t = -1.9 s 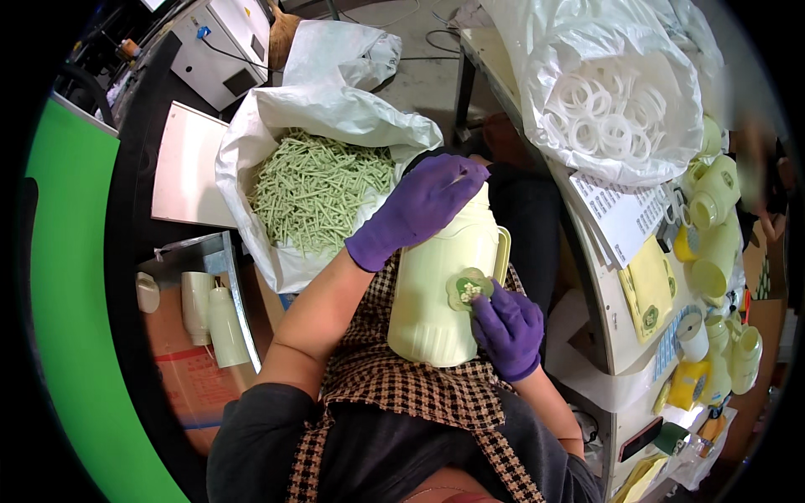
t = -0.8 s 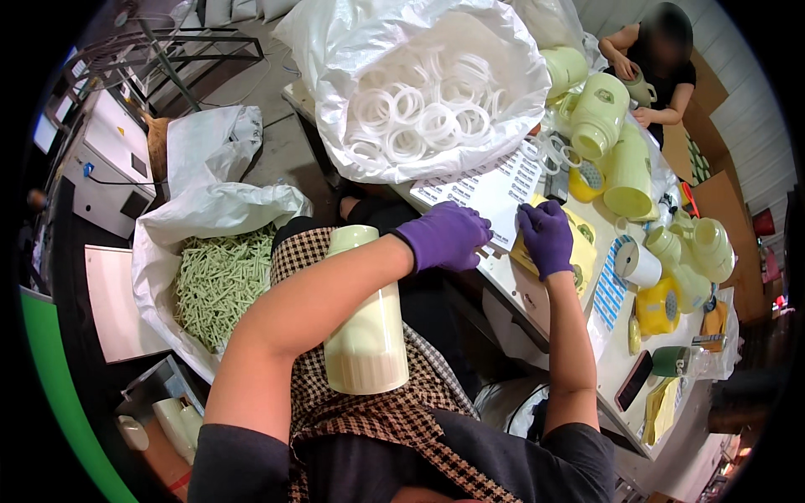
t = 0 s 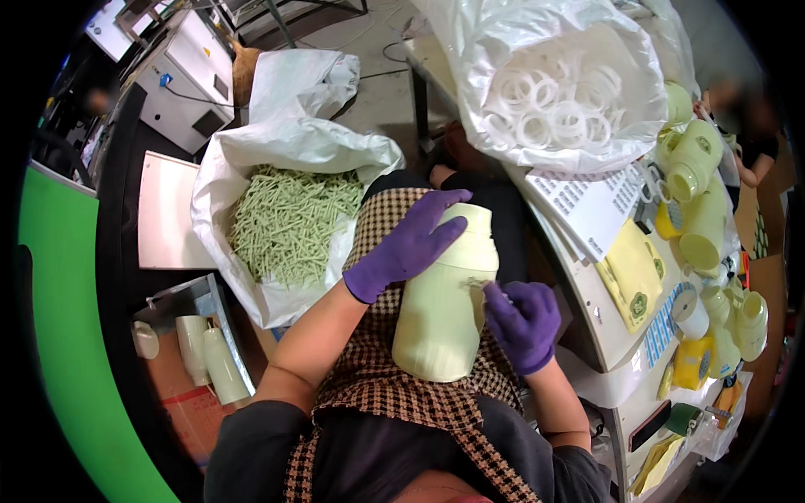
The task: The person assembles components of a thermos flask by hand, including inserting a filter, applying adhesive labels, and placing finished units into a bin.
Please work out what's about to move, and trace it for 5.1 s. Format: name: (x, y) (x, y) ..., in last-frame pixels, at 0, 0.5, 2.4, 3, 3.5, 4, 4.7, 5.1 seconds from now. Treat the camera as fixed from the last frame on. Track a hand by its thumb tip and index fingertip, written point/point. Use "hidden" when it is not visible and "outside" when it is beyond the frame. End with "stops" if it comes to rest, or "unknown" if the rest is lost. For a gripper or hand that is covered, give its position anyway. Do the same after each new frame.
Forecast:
pale green thermos flask shell: (224, 367) (224, 367) (230, 363) (259, 315) (305, 313) (253, 307) (268, 294) (303, 288)
small logo label: (478, 284) (456, 278) hidden hidden hidden hidden hidden hidden
left hand: (458, 226)/(464, 196) (459, 259)/(457, 194) (224, 386)/(230, 385) (314, 302)/(316, 265) (304, 253)/(316, 251) (290, 312)/(282, 253) (357, 315)/(305, 262) (375, 316)/(343, 276)
right hand: (495, 300)/(494, 284) (473, 300)/(462, 281) (514, 233)/(502, 217) (489, 262)/(482, 197) (511, 294)/(508, 251) (459, 224)/(459, 187) (356, 346)/(342, 298) (374, 329)/(364, 311)

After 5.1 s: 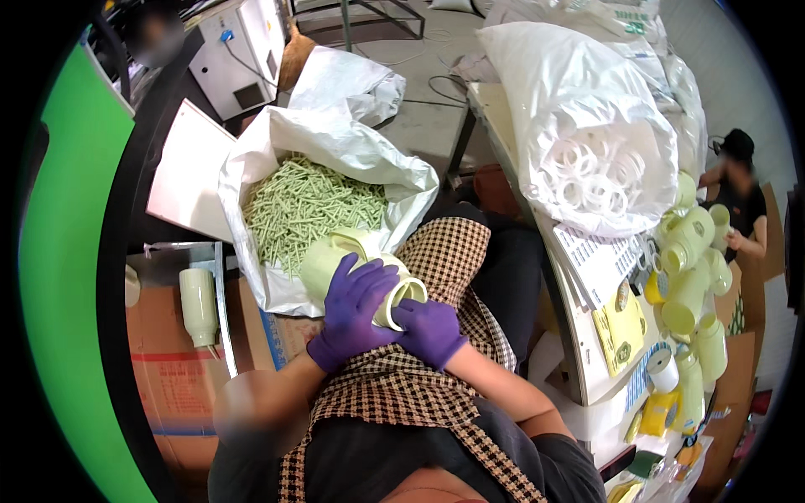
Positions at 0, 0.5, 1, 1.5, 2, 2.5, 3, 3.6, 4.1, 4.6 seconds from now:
pale green thermos flask shell: (358, 274) (314, 207) (358, 251) (367, 264) (360, 265) (354, 260) (393, 265) (473, 276) (471, 279) (465, 285)
translucent white gasket ring: hidden hidden (645, 260) (462, 276) (424, 290) hidden hidden hidden hidden hidden
blue and white barcode label: hidden hidden hidden hidden hidden hidden hidden hidden (621, 374) (510, 250)
left hand: (408, 317)/(395, 273) (314, 221)/(276, 168) (362, 277)/(336, 219) (382, 297)/(357, 238) (383, 297)/(340, 223) (402, 308)/(380, 231) (408, 301)/(404, 247) (440, 353)/(454, 361) (440, 353)/(458, 365) (437, 352)/(458, 366)
right hand: (394, 332)/(391, 312) (443, 286)/(435, 247) (643, 262)/(648, 255) (484, 286)/(486, 264) (412, 321)/(410, 293) (398, 293)/(392, 286) (388, 307)/(387, 291) (614, 389)/(627, 382) (618, 375)/(623, 376) (519, 244)/(519, 246)

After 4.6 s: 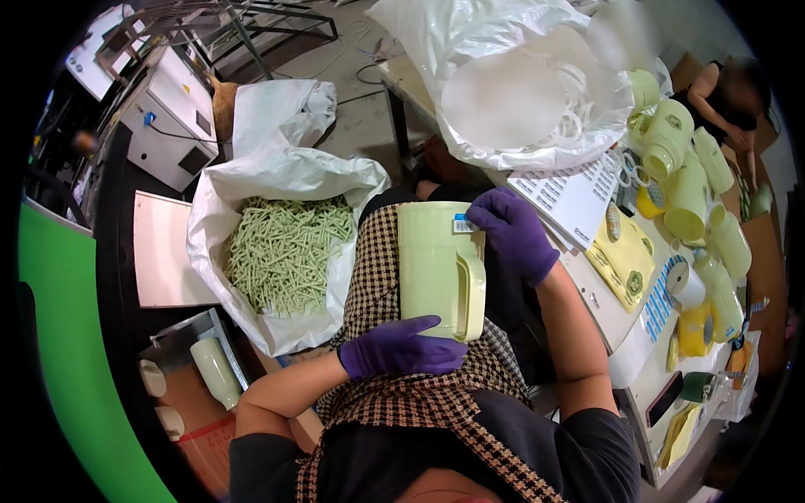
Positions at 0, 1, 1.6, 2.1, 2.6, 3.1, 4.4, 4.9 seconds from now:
pale green thermos flask shell: (440, 270) (441, 291) (451, 283) (451, 283) (451, 283) (446, 279) (451, 294) (451, 294)
round green flower sticker: (634, 282) (634, 282) (633, 281) (580, 325) (472, 291) (462, 293) hidden hidden
left hand: (432, 348)/(458, 355) (414, 213)/(429, 212) (606, 273)/(633, 256) (551, 212)/(585, 188) (377, 232)/(384, 195) (438, 210)/(439, 192) (544, 242)/(573, 235) (546, 243)/(569, 235)
right hand: (469, 214)/(472, 215) (629, 276)/(641, 263) (628, 279)/(636, 272) (585, 316)/(584, 310) (480, 280)/(477, 270) (469, 286)/(492, 240) (589, 266)/(592, 250) (584, 257)/(585, 245)

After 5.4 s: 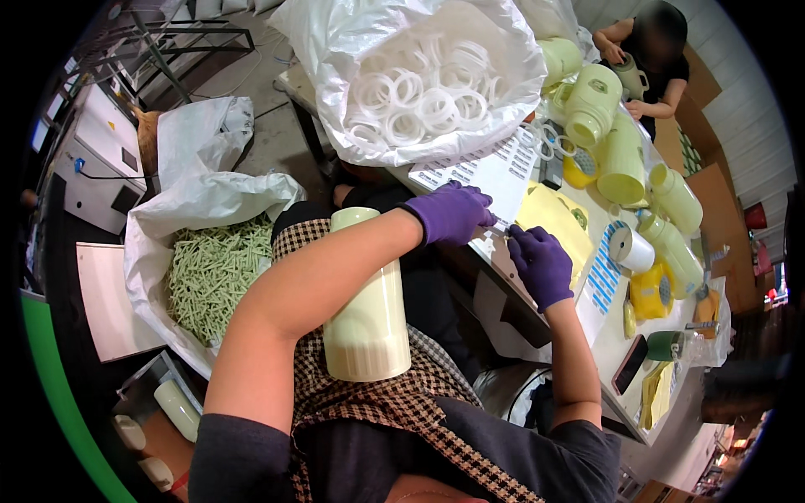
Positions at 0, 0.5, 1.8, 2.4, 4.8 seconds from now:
small logo label: (499, 231) (502, 229) hidden (376, 278) hidden
left hand: (477, 232)/(491, 223) (481, 232)/(490, 222) (472, 213)/(496, 194) (342, 228)/(347, 195) (221, 437)/(221, 436)
right hand: (513, 243)/(513, 233) (513, 239)/(514, 230) (534, 218)/(525, 209) (405, 298)/(381, 279) (397, 262)/(384, 243)

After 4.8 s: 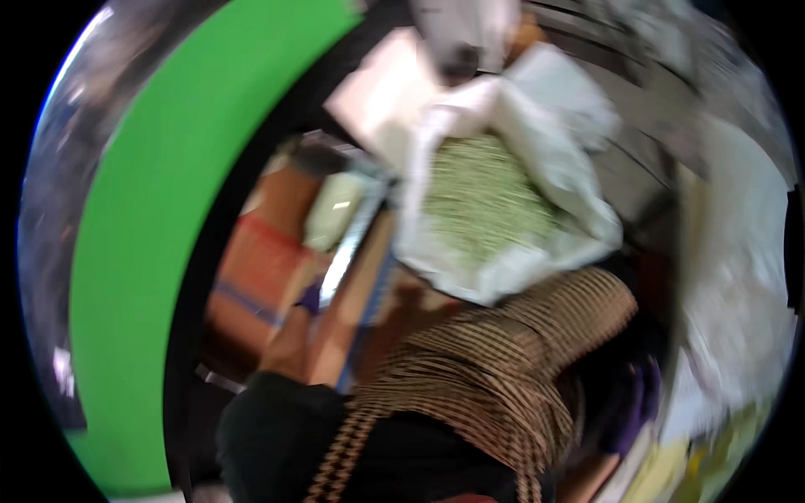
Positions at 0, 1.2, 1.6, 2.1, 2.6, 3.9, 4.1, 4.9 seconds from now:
pale green thermos flask shell: (333, 210) (346, 199) (314, 236) (277, 283) (378, 199) (389, 227) (405, 231) (540, 286)
pale green plastic sprue stick: hidden hidden hidden hidden (309, 215) (314, 238) (389, 241) (575, 320)
left hand: (338, 258)/(337, 256) (338, 213)/(344, 212) (243, 216)/(230, 222) (262, 309)/(268, 302) (342, 218)/(338, 212) (354, 263)/(346, 245) (411, 278)/(400, 255) (544, 354)/(586, 330)
right hand: (632, 381)/(644, 364) (595, 372)/(595, 350) (592, 352)/(586, 326) (588, 359)/(587, 333) (577, 378)/(581, 352) (551, 346)/(543, 317) (530, 347)/(522, 317) (510, 351)/(540, 316)

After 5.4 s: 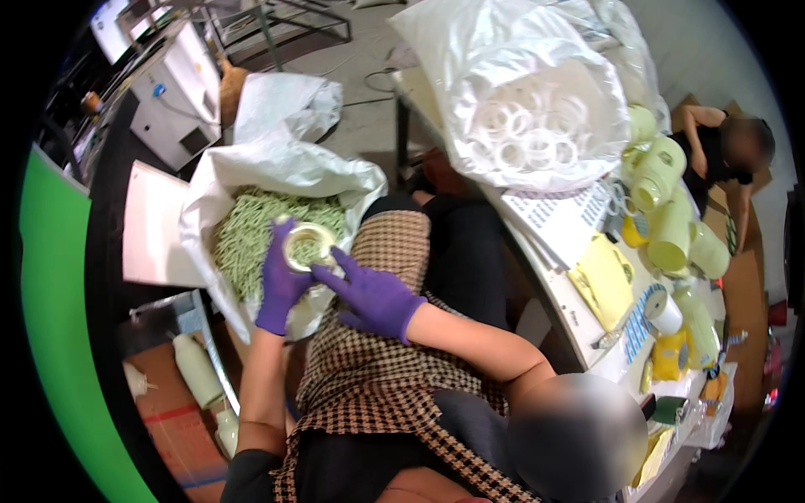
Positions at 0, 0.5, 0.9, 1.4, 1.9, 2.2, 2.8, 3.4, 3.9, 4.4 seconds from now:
pale green thermos flask shell: (306, 246) (317, 268) (320, 270) (301, 260) (311, 262) (328, 243) (425, 274) (427, 270) (433, 275) (433, 276)
blue and white barcode label: hidden hidden hidden hidden hidden hidden hidden hidden (497, 247) (462, 233)
left hand: (324, 273)/(293, 229) (345, 295)/(279, 247) (349, 296)/(291, 234) (361, 299)/(323, 258) (371, 311)/(367, 273) (357, 302)/(371, 280) (399, 362)/(431, 377) (410, 357)/(443, 369) (420, 360)/(445, 373) (418, 360)/(451, 374)
right hand: (344, 314)/(318, 266) (608, 216)/(614, 208) (607, 216)/(607, 216) (348, 292)/(342, 287) (370, 312)/(358, 302) (365, 325)/(349, 311) (619, 353)/(627, 346) (618, 349)/(624, 347) (505, 246)/(507, 243) (455, 234)/(464, 230)

